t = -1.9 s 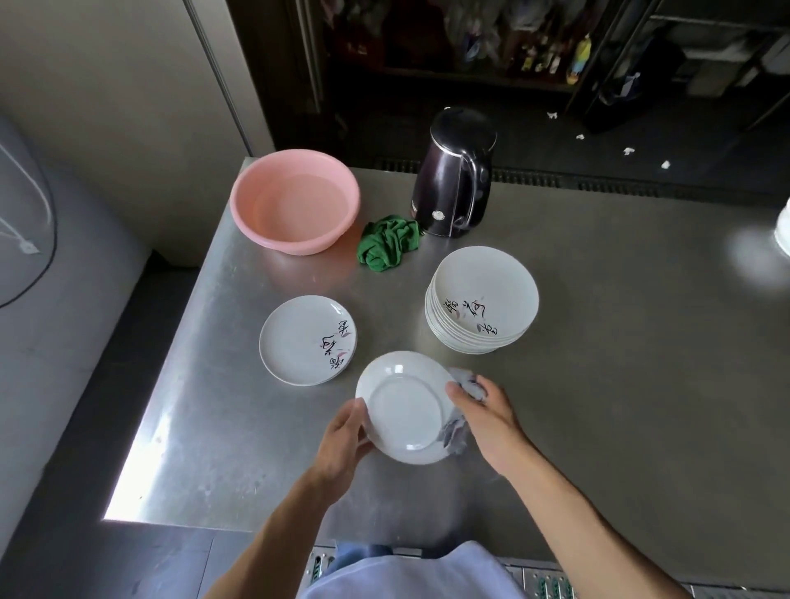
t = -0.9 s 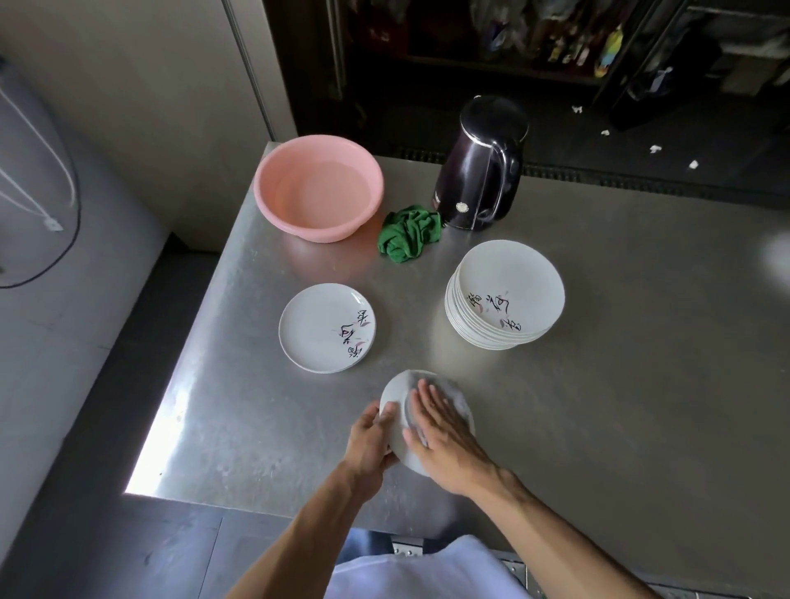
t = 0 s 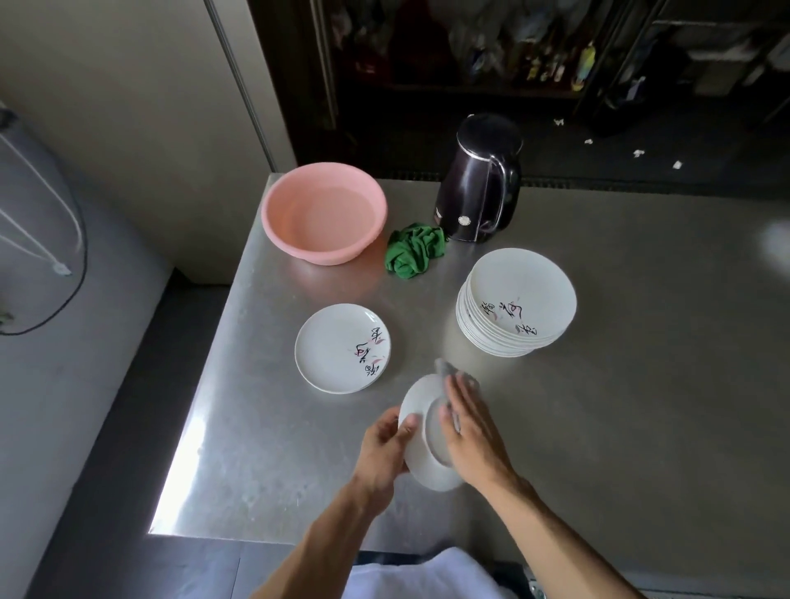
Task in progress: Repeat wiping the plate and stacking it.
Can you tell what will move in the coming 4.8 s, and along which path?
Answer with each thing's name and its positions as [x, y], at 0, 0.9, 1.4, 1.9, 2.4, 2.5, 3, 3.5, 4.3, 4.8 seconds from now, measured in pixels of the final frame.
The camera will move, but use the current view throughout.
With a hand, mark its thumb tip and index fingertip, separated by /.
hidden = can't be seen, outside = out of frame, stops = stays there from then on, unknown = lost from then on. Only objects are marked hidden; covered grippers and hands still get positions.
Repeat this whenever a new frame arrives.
white plate with black calligraphy: [432, 432] [450, 421] [471, 430] [457, 435] [451, 427] [444, 422] [451, 400] [450, 421] [399, 374] [453, 309]
gray wiping cloth: [451, 380] [486, 386] [440, 393] [434, 383] [474, 387] [475, 393] [496, 387] [476, 390] [440, 392] [461, 418]
left hand: [419, 416]/[422, 415] [437, 428]/[438, 420] [451, 435]/[459, 415] [443, 423]/[453, 421] [443, 426]/[447, 413] [429, 416]/[438, 406] [411, 392]/[421, 396] [414, 408]/[432, 409] [354, 374]/[364, 362] [398, 321]/[420, 320]
right hand: [446, 404]/[448, 373] [469, 390]/[474, 366] [440, 436]/[428, 405] [438, 414]/[426, 389] [458, 409]/[471, 378] [455, 423]/[466, 392] [481, 376]/[480, 386] [453, 403]/[464, 380] [443, 425]/[438, 400] [476, 401]/[464, 400]

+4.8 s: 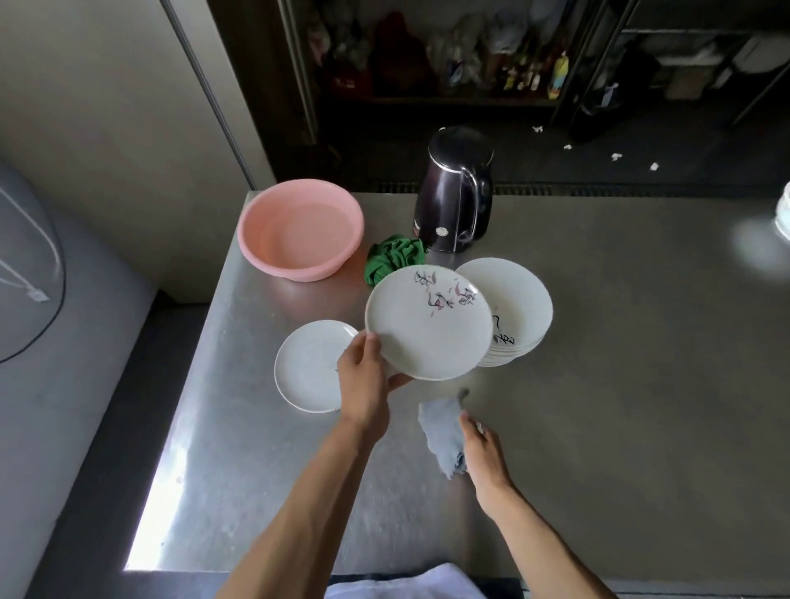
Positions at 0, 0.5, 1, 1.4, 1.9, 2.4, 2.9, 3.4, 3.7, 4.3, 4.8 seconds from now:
white plate with black calligraphy: [428, 322] [490, 307] [501, 301] stops
white plate with black calligraphy: [316, 366] [316, 366] [316, 366] [316, 366] [326, 364] [386, 393] [449, 446] [439, 446] [448, 452] [440, 459] [434, 448]
gray wiping cloth: [443, 432] [454, 425] [459, 418] [410, 362] [374, 343] [420, 365] [456, 451] [434, 456] [445, 418] [453, 422] [464, 416]
left hand: [373, 337]/[395, 335] [440, 311]/[455, 308] [455, 302]/[453, 303] [345, 337]/[340, 329] [279, 369]/[287, 368] [339, 374]/[347, 363] [403, 425]/[415, 416] [387, 432]/[400, 414] [397, 449]/[408, 422] [390, 445]/[407, 422] [397, 452]/[397, 428]
right hand: [457, 414]/[445, 413] [472, 397]/[470, 433] [472, 373]/[455, 405] [409, 347]/[410, 350] [368, 356]/[370, 336] [410, 375]/[422, 347] [441, 491]/[438, 454] [428, 505]/[415, 465] [416, 451]/[420, 409] [424, 452]/[429, 411] [431, 442]/[435, 405]

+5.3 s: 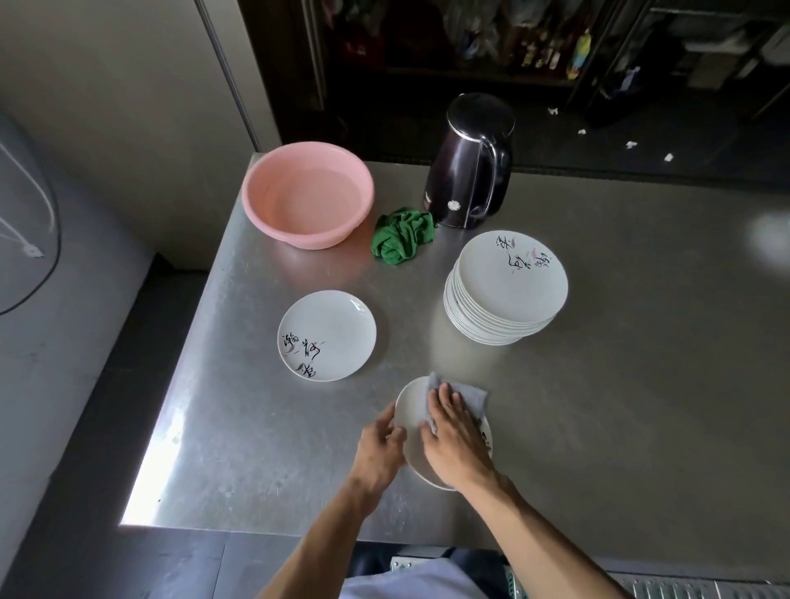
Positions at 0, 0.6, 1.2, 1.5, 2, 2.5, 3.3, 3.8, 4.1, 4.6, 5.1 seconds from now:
white plate with black calligraphy: [441, 432] [414, 412] [407, 412] [406, 411] [405, 411] [400, 416] [417, 425] [411, 409] [428, 420] [415, 407] [425, 413]
gray wiping cloth: [459, 399] [406, 394] [446, 386] [399, 388] [408, 383] [401, 377] [422, 385] [444, 378] [427, 382] [448, 378] [451, 383]
left hand: [399, 433]/[412, 402] [376, 419]/[353, 383] [373, 431]/[361, 365] [374, 435]/[359, 367] [376, 433]/[351, 372] [371, 435]/[368, 374] [376, 417]/[381, 401] [376, 412]/[381, 390] [387, 411]/[388, 396] [375, 415]/[380, 389] [390, 414]/[394, 388]
right hand: [426, 420]/[435, 384] [391, 432]/[387, 397] [418, 418]/[424, 379] [388, 430]/[384, 390] [391, 418]/[392, 378] [391, 411]/[386, 375] [405, 418]/[406, 384] [424, 405]/[430, 375] [417, 413]/[417, 376] [430, 403]/[438, 373] [427, 412]/[434, 375]

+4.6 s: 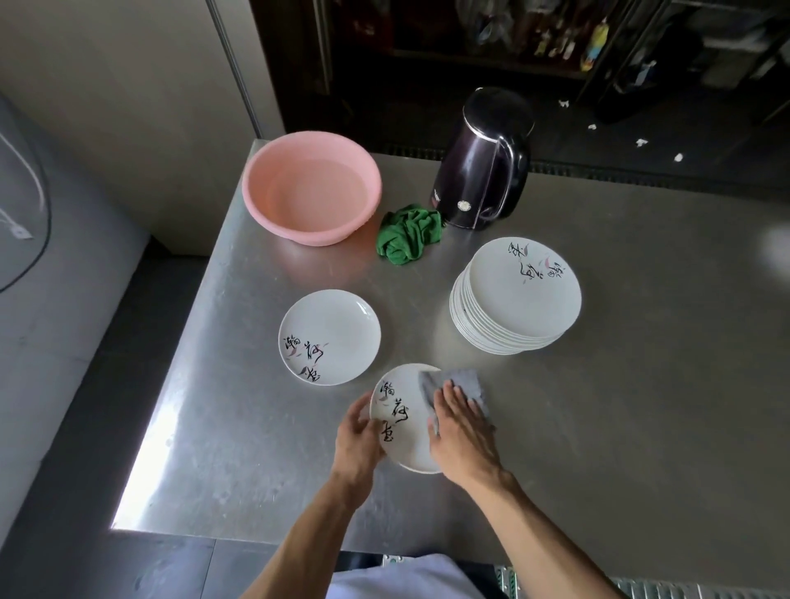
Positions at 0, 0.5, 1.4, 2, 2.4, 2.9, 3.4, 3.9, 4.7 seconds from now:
white plate with black calligraphy: [417, 417] [429, 426] [426, 418] [420, 417] [429, 390] [438, 405] [422, 416] stops
gray wiping cloth: [452, 388] [455, 392] [425, 393] [465, 391] [440, 406] [490, 428] [481, 418] [469, 415] [435, 400]
left hand: [376, 424]/[382, 398] [392, 425]/[397, 398] [391, 420]/[379, 421] [386, 420]/[390, 385] [397, 393]/[399, 361] [385, 396]/[405, 399] [388, 402]/[400, 409] [380, 399]/[394, 405] [379, 401]/[395, 405]
right hand: [433, 413]/[441, 381] [429, 422]/[437, 383] [405, 420]/[402, 382] [434, 415]/[441, 381] [424, 435]/[413, 401] [490, 393]/[483, 387] [444, 388]/[466, 375] [427, 454]/[443, 404] [389, 439]/[398, 389]

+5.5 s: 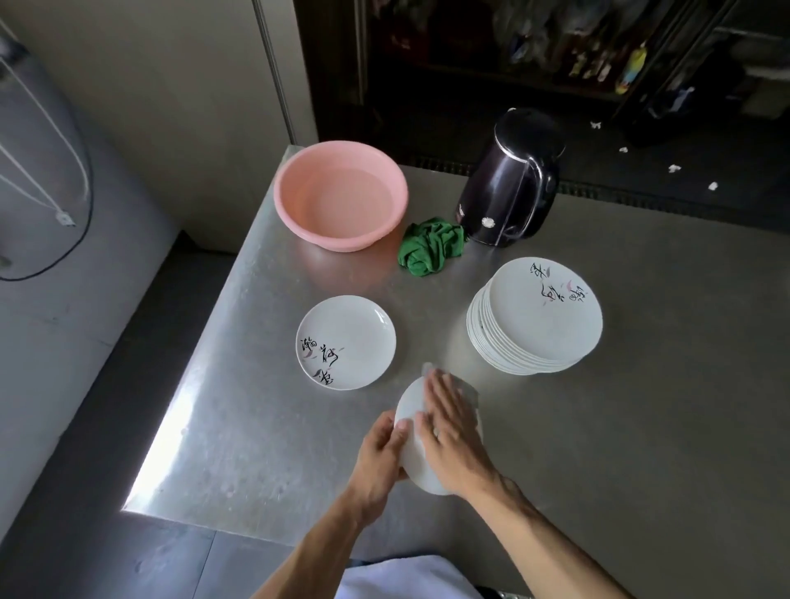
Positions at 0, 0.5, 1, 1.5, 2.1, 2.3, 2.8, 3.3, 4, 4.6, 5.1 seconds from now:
white plate with black calligraphy: [432, 433] [431, 451] [431, 452] [434, 450] [435, 441] [430, 426] [433, 440] [423, 427] [431, 439] [442, 402] [437, 423]
gray wiping cloth: [452, 387] [453, 396] [435, 395] [415, 395] [449, 385] [468, 395] [446, 383] [457, 389] [437, 382] [489, 418] [521, 398]
left hand: [406, 419]/[417, 420] [413, 429]/[423, 421] [420, 436]/[430, 417] [410, 424]/[423, 414] [420, 435]/[426, 421] [409, 442]/[410, 426] [421, 430]/[428, 406] [407, 426]/[409, 415] [424, 434]/[429, 413] [415, 376]/[407, 367] [393, 397]/[417, 404]
right hand: [419, 410]/[432, 375] [436, 399]/[438, 377] [417, 431]/[419, 395] [409, 422]/[406, 388] [436, 409]/[437, 377] [450, 392]/[450, 371] [433, 415]/[437, 380] [443, 398]/[446, 372] [426, 414]/[433, 379] [478, 405]/[477, 416] [488, 395]/[493, 378]

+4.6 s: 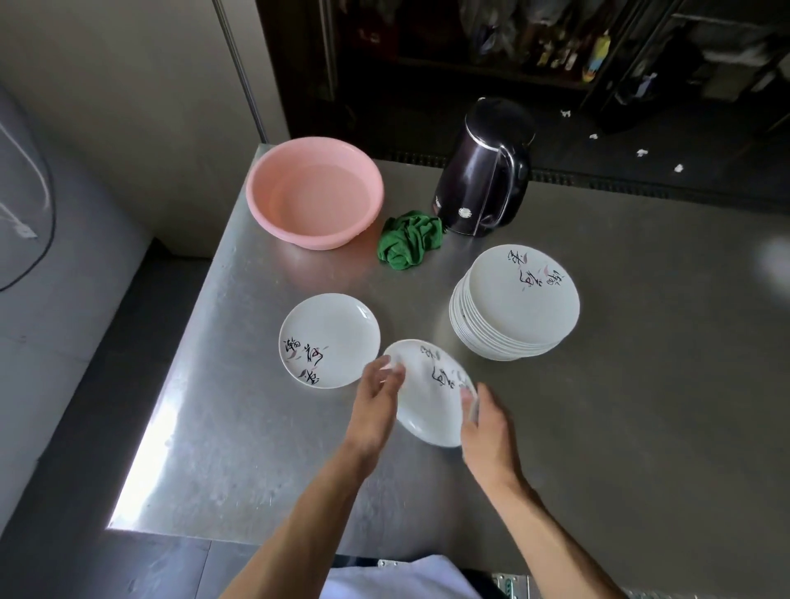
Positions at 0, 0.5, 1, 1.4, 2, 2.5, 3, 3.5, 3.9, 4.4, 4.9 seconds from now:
white plate with black calligraphy: [428, 393] [425, 414] [413, 393] [399, 315] [507, 284] [526, 287] stops
white plate with black calligraphy: [330, 340] [330, 340] [330, 340] [330, 340] [330, 340] [330, 340] [330, 340] [328, 338] [327, 337] [408, 381] [430, 417]
gray wiping cloth: [475, 405] [505, 383] [448, 367] [442, 412] [451, 411] [453, 412] [418, 345] [381, 355] [379, 357] [451, 344] [439, 402]
left hand: [400, 369]/[392, 360] [379, 392]/[404, 396] [358, 368]/[380, 366] [340, 315]/[359, 309] [458, 285]/[467, 296] [487, 298]/[452, 287] [294, 343]/[268, 332] [280, 365]/[290, 355] [289, 348]/[282, 347] [368, 378]/[374, 361] [391, 415]/[368, 383]
right hand: [464, 393]/[464, 404] [473, 383]/[477, 366] [415, 391]/[427, 354] [460, 393]/[448, 406] [466, 394]/[450, 408] [468, 377]/[452, 386] [423, 337]/[417, 335] [377, 348]/[364, 328] [379, 353]/[371, 333] [442, 358]/[450, 333] [416, 430]/[425, 397]

